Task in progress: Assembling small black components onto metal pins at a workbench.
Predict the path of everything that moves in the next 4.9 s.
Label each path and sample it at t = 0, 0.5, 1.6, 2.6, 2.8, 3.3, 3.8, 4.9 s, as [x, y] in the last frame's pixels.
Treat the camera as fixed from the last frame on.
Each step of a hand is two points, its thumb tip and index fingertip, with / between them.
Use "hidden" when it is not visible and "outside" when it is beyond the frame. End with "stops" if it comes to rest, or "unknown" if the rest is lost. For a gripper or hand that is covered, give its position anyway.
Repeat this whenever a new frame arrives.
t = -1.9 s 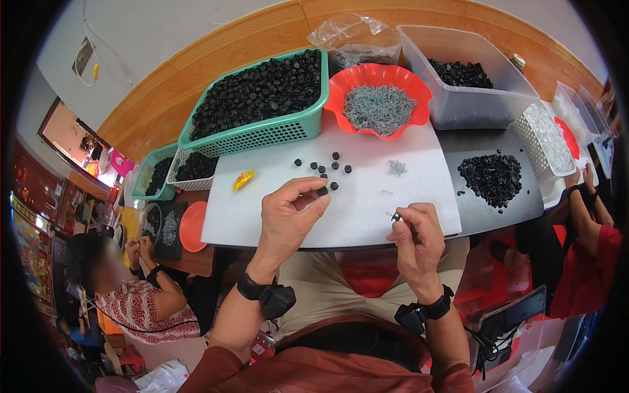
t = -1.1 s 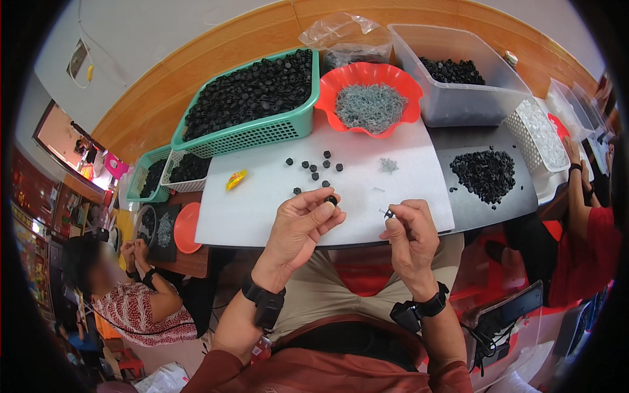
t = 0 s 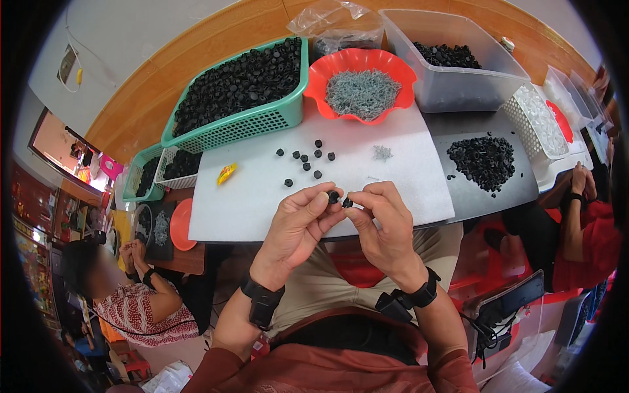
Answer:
small black round cap: [333, 197] [336, 199] [344, 204] [346, 206] [348, 206] [349, 205] stops
left hand: [319, 195]/[332, 184] [325, 199]/[336, 186] [333, 204]/[342, 196] [336, 208]/[347, 197] [337, 207]/[348, 196] [341, 208]/[350, 199] [343, 208]/[350, 204] [340, 206]/[344, 199]

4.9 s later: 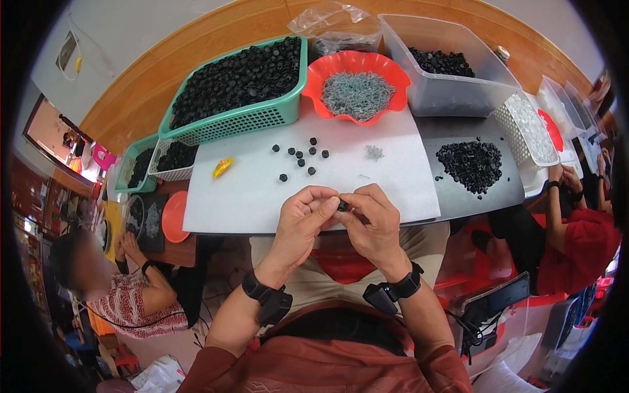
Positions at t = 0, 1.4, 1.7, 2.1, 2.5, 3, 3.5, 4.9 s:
small black round cap: [342, 205] hidden [348, 199] [351, 196] [352, 194] [351, 197] [350, 198] [292, 57]
small bunch of black caps: [301, 158] [301, 158] [301, 158] [301, 158] [301, 158] [316, 151] [298, 162] hidden
left hand: [332, 201]/[336, 195] [341, 204]/[340, 196] [337, 204]/[336, 194] [301, 194]/[276, 167] [312, 192]/[279, 136] [336, 166]/[327, 142] [310, 163]/[306, 155] [295, 164]/[293, 156]
right hand: [337, 211]/[342, 197] [342, 211]/[343, 197] [340, 207]/[344, 193] [342, 206]/[348, 190] [345, 205]/[349, 189] [342, 207]/[348, 192] [343, 207]/[348, 193] [276, 70]/[281, 54]

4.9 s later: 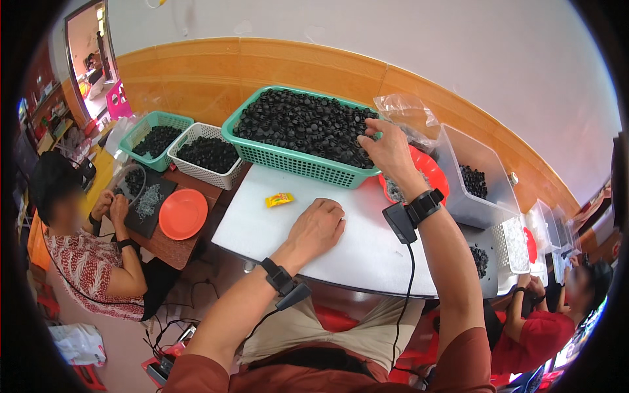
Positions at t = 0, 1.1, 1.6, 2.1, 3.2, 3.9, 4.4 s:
handful of black plastic caps: hidden hidden hidden hidden hidden [465, 179] [479, 162]
right hand: [362, 140]/[368, 126] [466, 192]/[469, 188] [454, 202]/[448, 192] [454, 206]/[446, 202] [453, 204]/[448, 205] [456, 181]/[461, 183] [466, 165]/[472, 177]

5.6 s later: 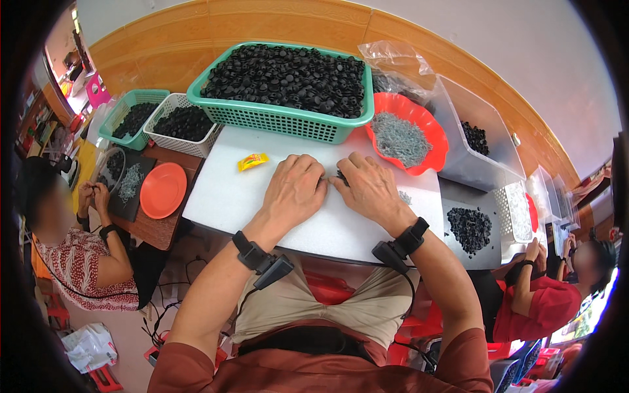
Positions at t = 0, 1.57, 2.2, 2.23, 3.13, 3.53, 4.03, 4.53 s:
handful of black plastic caps: [344, 178] [345, 179] [336, 176] [338, 176] [356, 183] stops
right hand: [338, 183]/[346, 173] [336, 187]/[342, 166] [332, 186]/[335, 160] [335, 184]/[338, 159] [445, 138]/[439, 132] [446, 157]/[441, 158] [443, 157]/[438, 161] [446, 161]/[441, 155]

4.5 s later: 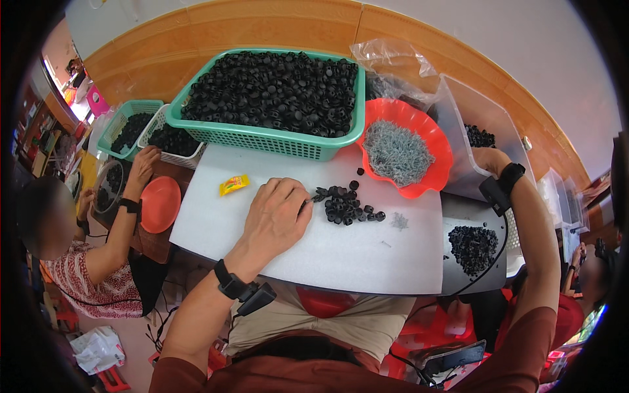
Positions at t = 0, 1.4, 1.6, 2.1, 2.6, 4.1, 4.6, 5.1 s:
handful of black plastic caps: hidden [349, 169] [299, 184] [299, 193] [298, 197] [294, 202] [295, 188] [295, 190]
left hand: [307, 205]/[304, 202] [286, 199]/[277, 197] stops
right hand: [452, 173]/[447, 165] [338, 170]/[348, 164] [303, 190]/[316, 185] [306, 195]/[317, 192] [302, 194]/[315, 189] [305, 198]/[307, 193] [302, 203]/[301, 198] [297, 209]/[295, 199]

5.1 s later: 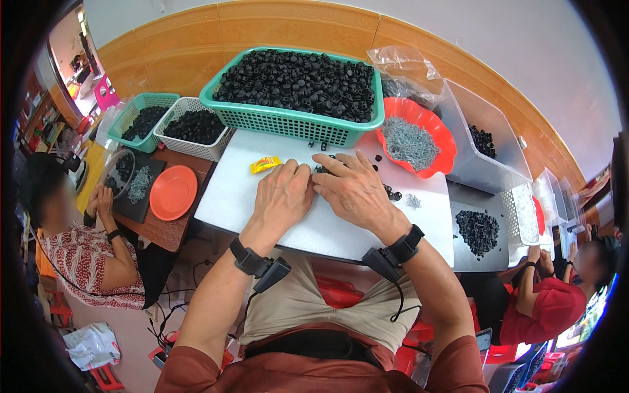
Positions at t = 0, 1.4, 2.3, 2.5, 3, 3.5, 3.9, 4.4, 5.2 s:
right hand: [322, 188]/[320, 180] [327, 163]/[321, 153] [328, 163]/[323, 159] [329, 162]/[323, 158] [334, 157]/[325, 154] [343, 159]/[330, 152] [369, 163]/[364, 154] [358, 162]/[367, 161] [400, 175]/[401, 163]

